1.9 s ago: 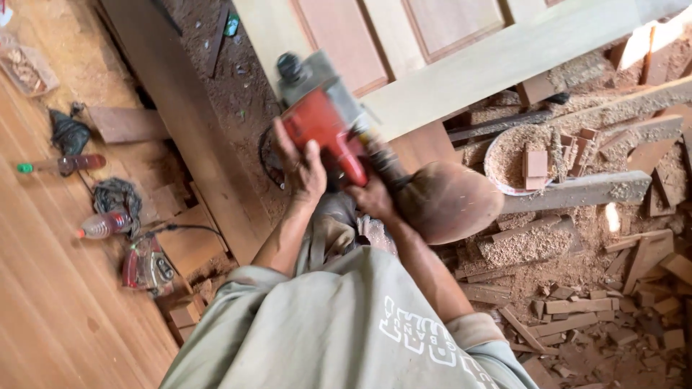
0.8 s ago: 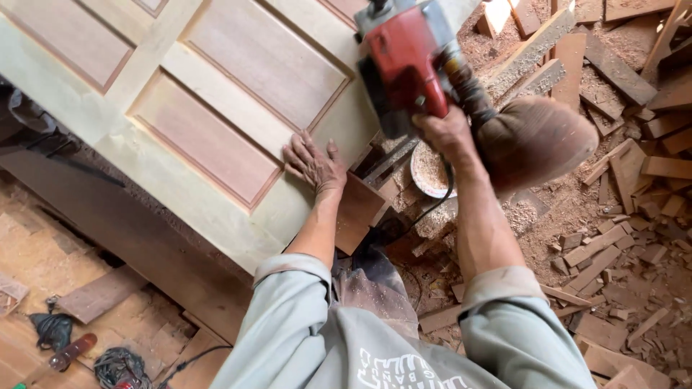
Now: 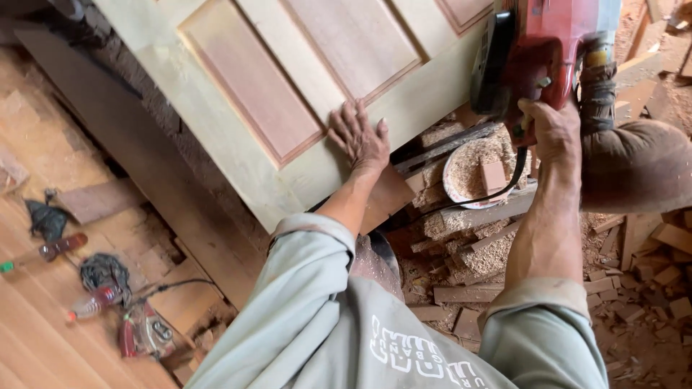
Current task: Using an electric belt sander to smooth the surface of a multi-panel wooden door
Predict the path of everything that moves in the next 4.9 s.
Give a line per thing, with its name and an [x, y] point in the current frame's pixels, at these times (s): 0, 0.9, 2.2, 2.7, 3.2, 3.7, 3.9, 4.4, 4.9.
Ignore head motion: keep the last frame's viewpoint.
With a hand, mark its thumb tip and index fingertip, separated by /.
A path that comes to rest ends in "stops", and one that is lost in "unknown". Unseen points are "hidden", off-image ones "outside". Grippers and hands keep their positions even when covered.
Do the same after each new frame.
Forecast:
red belt sander with dust bag: [549, 38] [283, 202] [501, 23] outside outside outside outside outside outside
left hand: [382, 119]/[358, 98] [256, 220]/[239, 191] [366, 121]/[339, 105] [368, 110]/[337, 97] [369, 118]/[338, 101] [371, 125]/[344, 108] [371, 127]/[343, 109] [369, 125]/[338, 107] [361, 126]/[333, 111]
right hand: [523, 107]/[530, 103] [312, 243]/[318, 227] [474, 93]/[485, 92] [569, 1]/outside outside outside outside [527, 6]/[552, 5] outside

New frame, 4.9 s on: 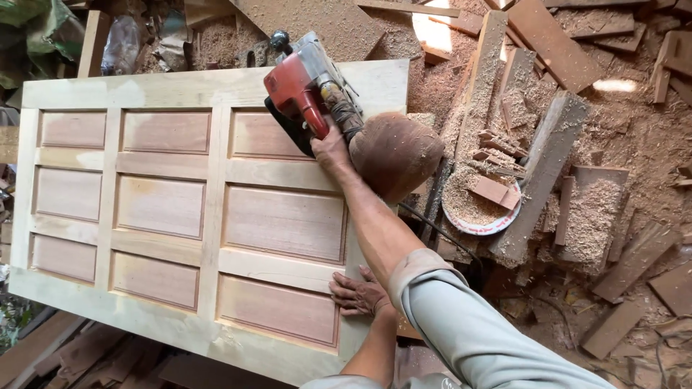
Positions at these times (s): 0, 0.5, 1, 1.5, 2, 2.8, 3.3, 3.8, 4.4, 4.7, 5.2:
red belt sander with dust bag: [299, 89] [366, 54] [373, 82] [357, 194] [348, 314] [350, 361] [329, 367] [258, 380] [215, 380] outside outside
left hand: [359, 266]/[333, 277] [359, 265]/[332, 275] [361, 262]/[334, 269] [358, 277]/[333, 283] outside outside outside outside outside outside outside/[221, 388]
right hand: [316, 140]/[318, 119] [365, 114]/[374, 96] [382, 141]/[391, 123] [392, 239]/[393, 226] [401, 354]/[407, 345] outside outside outside outside outside outside

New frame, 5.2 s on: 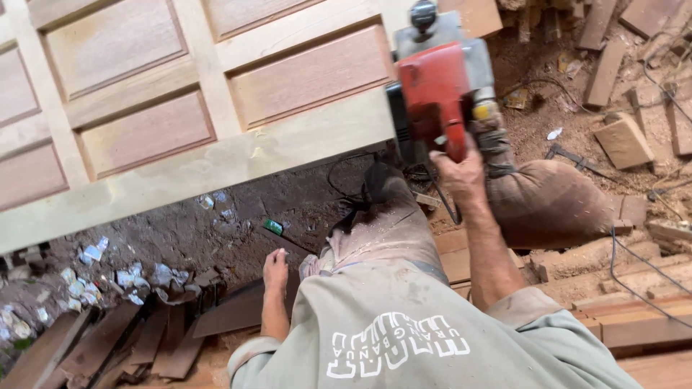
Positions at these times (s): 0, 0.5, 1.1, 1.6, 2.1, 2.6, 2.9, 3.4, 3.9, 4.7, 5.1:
red belt sander with dust bag: [438, 86] [430, 89] [252, 129] [208, 162] [296, 115] [407, 80] [389, 108] [247, 148] [179, 178] [374, 99] [463, 88]
left hand: [284, 250]/[280, 252] [298, 283]/[298, 286] [312, 311]/[314, 313] [318, 315]/[322, 316] [298, 277]/[296, 281] [241, 209]/[237, 207] [223, 202]/[215, 199] [195, 187]/[173, 167] [176, 198]/[137, 182] [265, 154]/[255, 125] [217, 183]/[200, 163]
right hand: [432, 153]/[445, 136] [422, 152]/[436, 139] [287, 183]/[294, 167] [258, 210]/[259, 190] [327, 169]/[330, 153] [399, 150]/[412, 133] [381, 172]/[394, 159] [267, 209]/[276, 188] [212, 224]/[220, 201] [361, 161]/[388, 150] [428, 147]/[446, 138]

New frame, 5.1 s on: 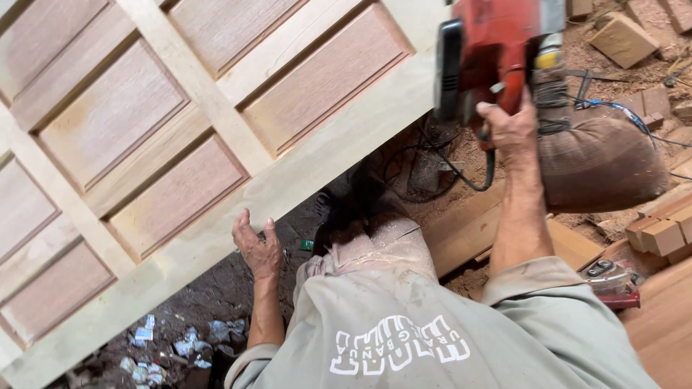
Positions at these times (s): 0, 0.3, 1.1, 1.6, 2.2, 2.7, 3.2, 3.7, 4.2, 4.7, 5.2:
red belt sander with dust bag: [500, 32] [465, 60] [273, 185] [241, 194] [171, 88] outside outside outside outside outside outside
left hand: [271, 222]/[247, 209] [259, 233]/[236, 225] [249, 256]/[219, 246] [252, 237]/[219, 225] [161, 154]/[143, 153] [153, 124]/[125, 138] [142, 116]/[122, 132] [148, 121]/[125, 134] [139, 120]/[119, 135] [136, 124]/[116, 139] [149, 131]/[123, 140]
right hand: [478, 106]/[495, 91] [456, 125]/[470, 112] [317, 230]/[317, 211] [306, 219]/[299, 201] [233, 120]/[225, 108] [147, 22]/[144, 9] outside outside outside outside outside

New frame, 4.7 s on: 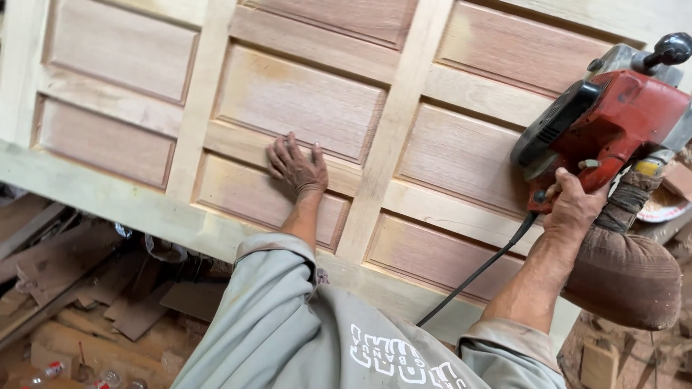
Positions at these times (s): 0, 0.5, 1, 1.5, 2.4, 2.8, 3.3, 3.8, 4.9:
red belt sander with dust bag: [614, 119] [487, 70] [347, 38] [241, 10] [171, 136] [242, 166] [394, 193] [548, 251] [480, 228]
left hand: [316, 144]/[291, 133] [315, 148]/[293, 135] [316, 148]/[293, 136] [232, 191]/[212, 175] [176, 210]/[155, 209] [167, 207]/[146, 204] [169, 206]/[148, 204] [307, 203]/[284, 186] [340, 225]/[328, 201]
right hand: [563, 170]/[591, 156] [457, 138]/[474, 125] [348, 110]/[357, 95] [265, 73]/[271, 63] [205, 191]/[215, 182] [255, 229]/[266, 213] [373, 248]/[385, 239] [499, 285]/[530, 284] [439, 275]/[456, 270]

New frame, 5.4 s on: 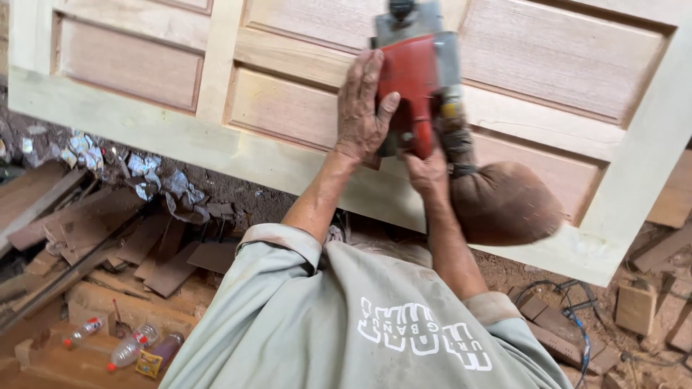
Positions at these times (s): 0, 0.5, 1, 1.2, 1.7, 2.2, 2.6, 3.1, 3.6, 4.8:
red belt sander with dust bag: [411, 76] [412, 84] [578, 125] [641, 148] [616, 145] [471, 102] [419, 125] [392, 191] [438, 101] [208, 48]
left hand: [396, 95]/[379, 55] [414, 98]/[403, 56] [441, 118]/[438, 86] [352, 125]/[340, 103] [291, 146]/[265, 130] [282, 149]/[259, 133] [275, 147]/[251, 133] [272, 146]/[247, 134] [273, 147]/[248, 134] [179, 186]/[161, 177]
right hand: [402, 152]/[408, 134] [403, 162]/[412, 146] [531, 183]/[550, 174] [576, 195]/[602, 189] [567, 194]/[601, 181] [447, 163]/[461, 151] [423, 192]/[429, 183] [423, 246]/[428, 225] [439, 166]/[446, 167] [244, 111]/[254, 114]

